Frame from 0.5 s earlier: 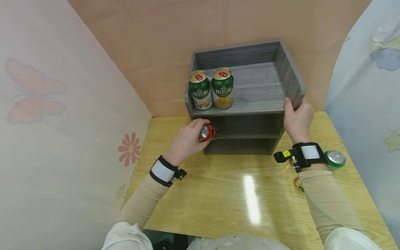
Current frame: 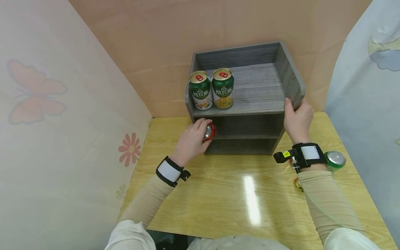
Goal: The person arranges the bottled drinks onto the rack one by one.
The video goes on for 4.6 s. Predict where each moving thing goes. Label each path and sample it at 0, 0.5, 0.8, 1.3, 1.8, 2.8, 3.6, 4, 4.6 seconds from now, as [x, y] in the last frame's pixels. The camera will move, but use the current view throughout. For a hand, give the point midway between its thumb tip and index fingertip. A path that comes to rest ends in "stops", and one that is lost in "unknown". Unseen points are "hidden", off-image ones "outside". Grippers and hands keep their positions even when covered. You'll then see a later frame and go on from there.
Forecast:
red cola can: [211, 131] [214, 129] [215, 128] [216, 125] [217, 123] [217, 125] [212, 124] stops
left hand: [214, 131] [216, 128] [216, 127] [217, 125] [217, 124] [217, 122] [210, 126] [186, 124] [169, 139]

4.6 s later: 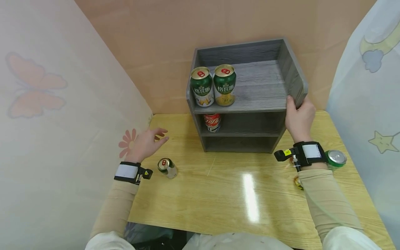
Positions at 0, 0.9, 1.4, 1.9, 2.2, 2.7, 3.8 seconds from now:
green and white kvass can: [168, 167] [170, 168] [171, 167] [174, 166] [180, 163] [188, 155] [220, 134]
left hand: [169, 136] [173, 169] [171, 168] [175, 165] [180, 161] [190, 153] [224, 132]

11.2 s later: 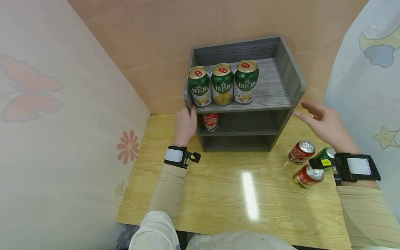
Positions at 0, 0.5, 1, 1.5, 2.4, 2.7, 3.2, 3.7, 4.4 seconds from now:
red cola can: [301, 151] [301, 151] [299, 153] [298, 152] [301, 149] [308, 142] [323, 130] [333, 124] [294, 122]
right hand: [306, 107] [311, 126] [307, 143] [306, 149] [311, 146] [316, 139] [334, 124] [349, 117] [306, 122]

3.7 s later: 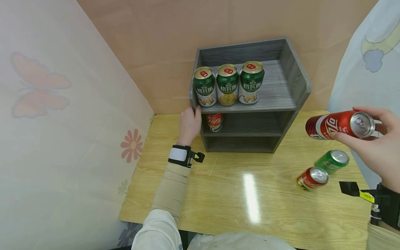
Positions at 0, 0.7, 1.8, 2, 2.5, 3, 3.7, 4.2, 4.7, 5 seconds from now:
red cola can: [339, 126] [299, 123] [246, 128] [244, 126] [240, 122] [234, 122] stops
right hand: [354, 119] [311, 123] [251, 128] [247, 126] [245, 122] [242, 115] [240, 112] [238, 113] [245, 118] [260, 124]

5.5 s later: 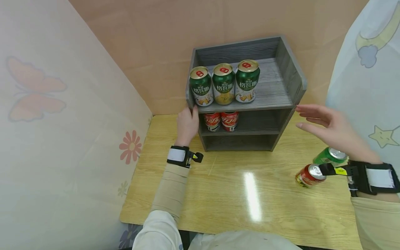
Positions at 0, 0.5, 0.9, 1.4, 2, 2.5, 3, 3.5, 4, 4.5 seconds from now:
right hand: [303, 116] [346, 115] [352, 128] [337, 148] [325, 166] [323, 174] [319, 175] stops

